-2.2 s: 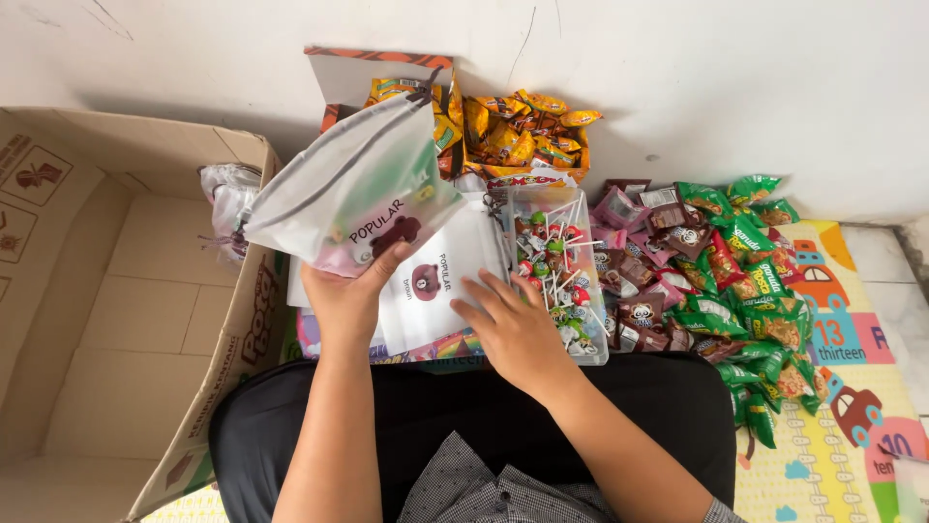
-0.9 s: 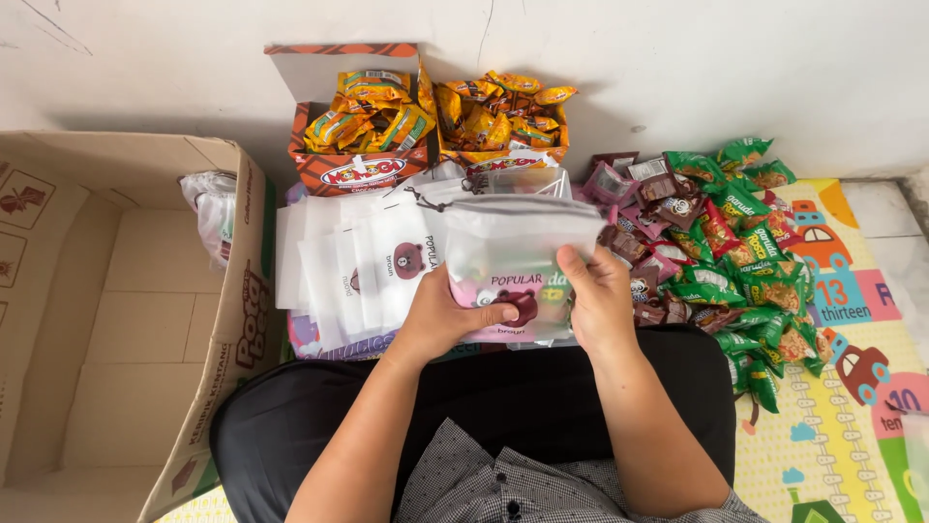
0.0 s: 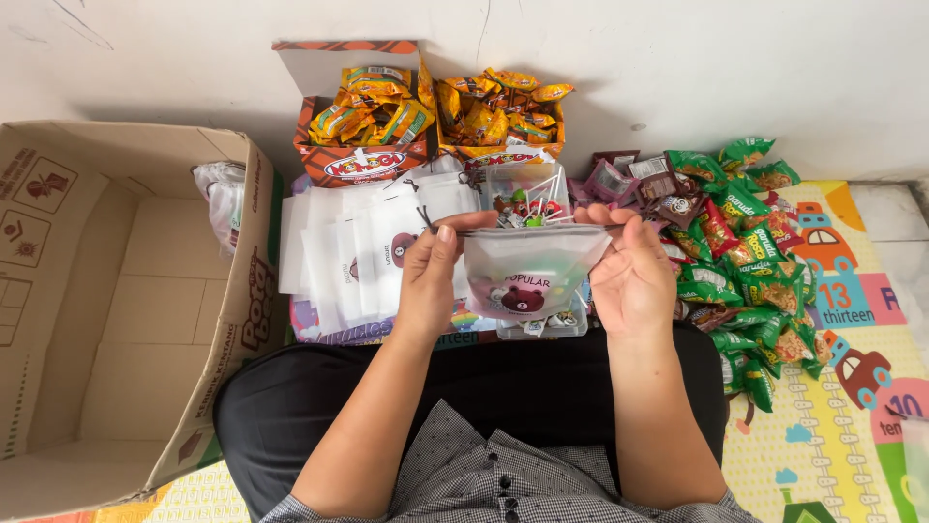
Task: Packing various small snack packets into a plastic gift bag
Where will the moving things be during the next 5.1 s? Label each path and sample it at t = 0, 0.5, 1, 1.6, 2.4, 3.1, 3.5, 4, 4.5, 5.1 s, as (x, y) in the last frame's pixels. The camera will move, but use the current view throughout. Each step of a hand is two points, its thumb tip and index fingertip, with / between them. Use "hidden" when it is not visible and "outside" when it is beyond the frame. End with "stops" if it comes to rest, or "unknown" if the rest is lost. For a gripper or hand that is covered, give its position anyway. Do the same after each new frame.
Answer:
frosted bear-print drawstring bag filled with snacks: (531, 273) (525, 280) (517, 282) (531, 300) (526, 249) (523, 254) (526, 276) (532, 308) (528, 319) (529, 322)
left hand: (446, 226)/(483, 220) (397, 227)/(429, 238) (503, 313)/(482, 220) (536, 346)/(519, 274) (538, 300)/(509, 257) (522, 317)/(497, 253) (516, 330)/(504, 249) (518, 355)/(508, 308) (517, 368)/(511, 323) (513, 371)/(505, 326)
right hand: (636, 222)/(614, 212) (655, 213)/(634, 217) (518, 254)/(527, 236) (523, 258)/(571, 256) (581, 275)/(580, 195) (526, 296)/(548, 246) (562, 263)/(583, 210) (565, 249)/(574, 252) (581, 251)/(577, 263) (582, 247)/(572, 266)

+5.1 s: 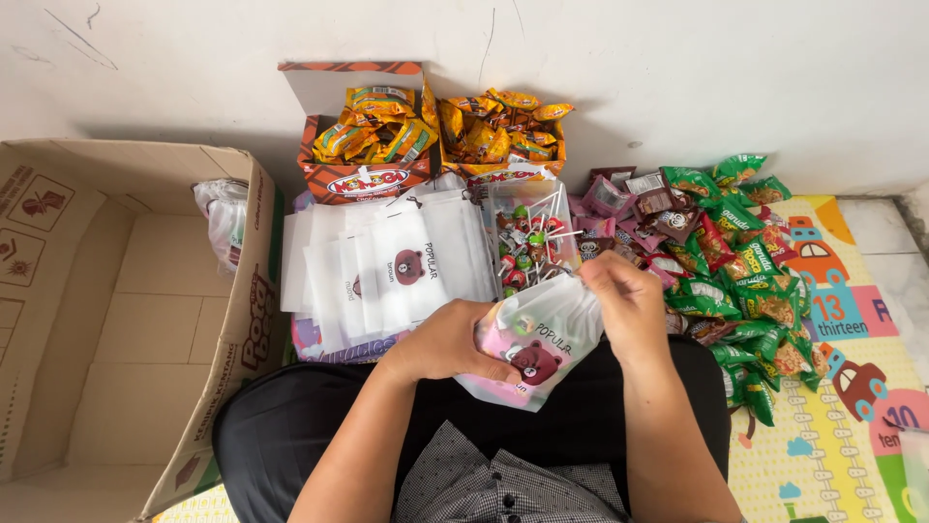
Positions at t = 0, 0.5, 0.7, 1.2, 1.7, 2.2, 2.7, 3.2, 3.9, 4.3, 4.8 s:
frosted bear-print drawstring bag filled with snacks: (536, 338) (332, 214) (106, 192) (200, 278) (231, 293) (230, 278) (230, 276) (226, 276) stops
left hand: (519, 388)/(509, 341) (386, 282)/(335, 230) (170, 223)/(65, 211) (212, 312)/(211, 288) (236, 327)/(240, 302) (232, 303)/(201, 289) (246, 298)/(197, 292) (250, 224)/(205, 186) (445, 245)/(435, 211) (450, 252)/(446, 221) (507, 286)/(498, 247)
right hand: (586, 262)/(575, 281) (610, 260)/(587, 262) (608, 260)/(588, 261) (619, 251)/(597, 252) (616, 250)/(596, 251) (608, 250)/(589, 252) (612, 250)/(594, 251) (708, 242)/(706, 241) (692, 288)/(702, 278) (690, 283)/(700, 288) (610, 228)/(604, 222)

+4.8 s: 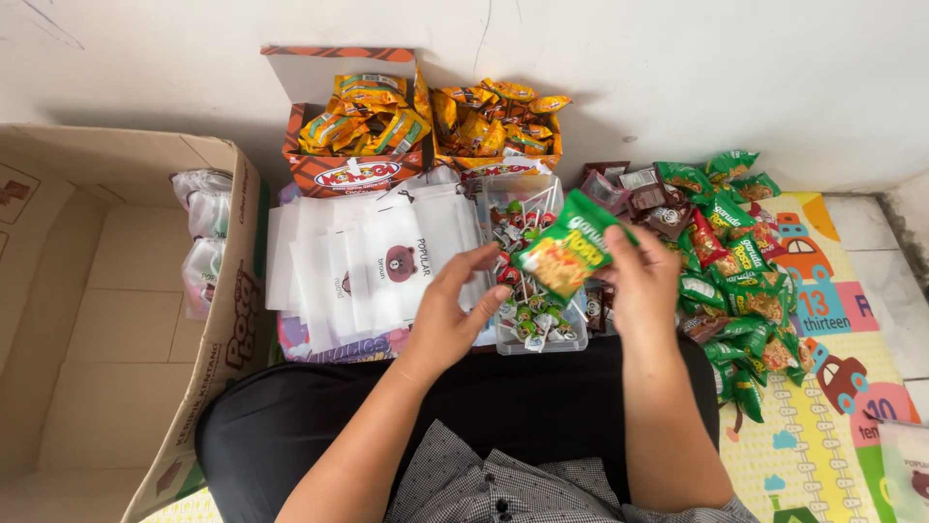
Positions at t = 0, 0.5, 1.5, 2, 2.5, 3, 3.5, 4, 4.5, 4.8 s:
green Garuda Rosta snack packet: (569, 247) (505, 287) (499, 300) (512, 294) (511, 294) (513, 295) (513, 296) (501, 292) (502, 284) (555, 177)
left hand: (508, 289)/(498, 248) (504, 292)/(493, 273) (469, 280)/(475, 271) (501, 290)/(495, 297) (493, 284)/(502, 289) (488, 281)/(500, 288) (480, 274)/(505, 275) (468, 272)/(494, 273) (490, 285)/(493, 255) (538, 328)/(526, 254)
right hand: (612, 228)/(605, 222) (528, 269)/(517, 254) (506, 291)/(512, 278) (525, 279)/(523, 266) (522, 282)/(520, 263) (527, 286)/(527, 262) (522, 287)/(517, 267) (497, 297)/(508, 262) (509, 292)/(515, 262) (553, 193)/(574, 173)

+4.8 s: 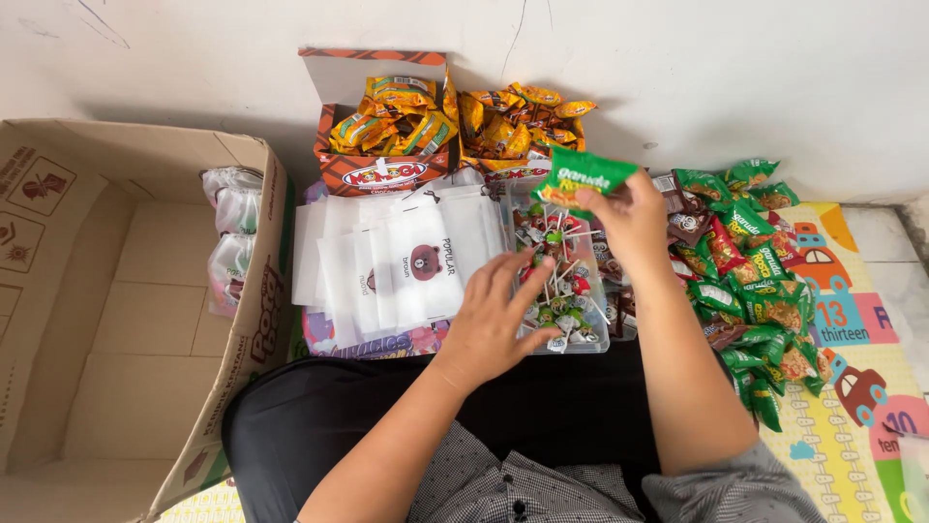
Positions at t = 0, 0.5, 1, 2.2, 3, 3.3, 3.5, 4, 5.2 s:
green Garuda Rosta snack packet: (581, 182) (548, 175) stops
pink Hello Panda snack packet: hidden hidden hidden (545, 276) (526, 292) (529, 309) (539, 286) (550, 199) (539, 199)
left hand: (564, 330)/(554, 256) (556, 361)/(563, 303) (557, 318)/(558, 294) (532, 308)/(521, 271) (507, 280)/(513, 271) (513, 292)/(517, 288) (510, 287)/(503, 256) (505, 281)/(497, 252) (501, 277)/(507, 259)
right hand: (579, 197)/(600, 179) (597, 172)/(634, 151) (661, 283)/(665, 273) (553, 288)/(559, 263) (523, 317)/(530, 285) (544, 290)/(534, 290) (547, 274)/(546, 269) (554, 211)/(576, 186) (595, 135)/(605, 114)

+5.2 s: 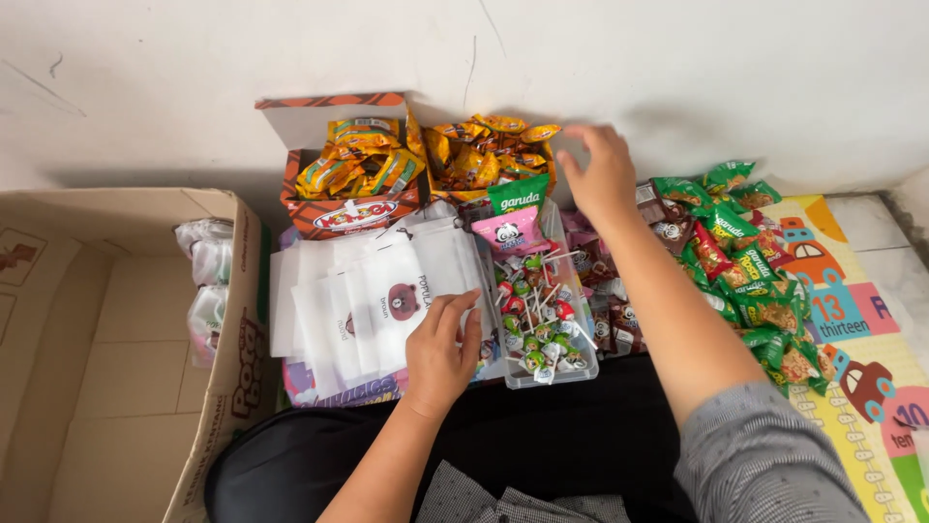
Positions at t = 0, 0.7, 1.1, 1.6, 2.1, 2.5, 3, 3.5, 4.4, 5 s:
small orange snack packet: hidden (490, 289) (516, 302) (500, 324) (522, 243) stops
frosted bear-print drawstring gift bag: (415, 292) (415, 292) (415, 292) (415, 292) (415, 292) (421, 290) (438, 303) (489, 326) (437, 345) (441, 322)
left hand: (475, 311)/(478, 292) (465, 304)/(479, 295) (505, 330)/(493, 329) (490, 317)/(486, 321) (492, 331)/(462, 278) (487, 342)/(473, 283) (526, 345)/(501, 285) (445, 292)/(442, 282) (495, 330)/(457, 293) (449, 320)/(461, 304)
right hand: (561, 154)/(568, 133) (535, 294)/(521, 298) (518, 317)/(526, 289) (514, 342)/(514, 307) (532, 248)/(535, 229) (528, 247)/(539, 217) (502, 281)/(504, 257) (553, 300)/(546, 279) (493, 344)/(491, 334) (524, 281)/(514, 279)

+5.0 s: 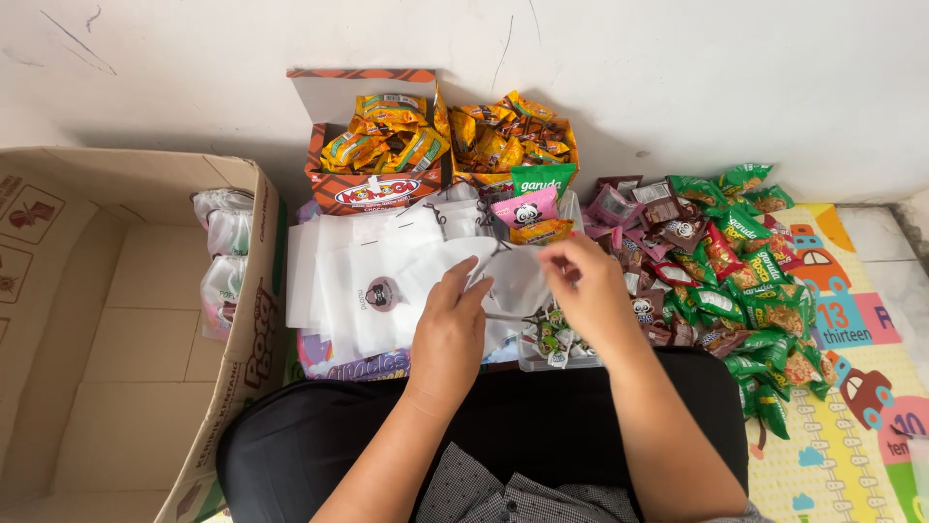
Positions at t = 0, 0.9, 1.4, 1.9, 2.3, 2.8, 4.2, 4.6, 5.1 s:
green Garuda Rosta snack packet: (543, 183) (556, 237) (521, 282) (469, 276) (487, 278) (496, 285) (399, 262) (416, 264) (453, 289)
pink Hello Panda snack packet: (527, 209) (527, 209) (527, 209) (527, 209) (527, 209) (527, 209) (534, 198) (537, 197) (542, 252)
frosted bear-print drawstring gift bag: (464, 298) (441, 288) (429, 266) (462, 269) (510, 275) (538, 282) (413, 229) (431, 229) (472, 259)
left hand: (472, 297)/(484, 281) (487, 308)/(482, 258) (481, 305)/(484, 251) (531, 326)/(551, 273) (622, 370)/(656, 309) (469, 235)/(491, 261) (386, 245)/(384, 241) (407, 243)/(404, 239) (448, 263)/(439, 264)
right hand: (546, 264)/(537, 261) (604, 237)/(613, 237) (558, 289)/(562, 289) (501, 314)/(502, 304) (529, 321)/(528, 310) (562, 323)/(559, 314) (551, 203)/(557, 173) (542, 210)/(550, 196) (578, 239)/(597, 223)

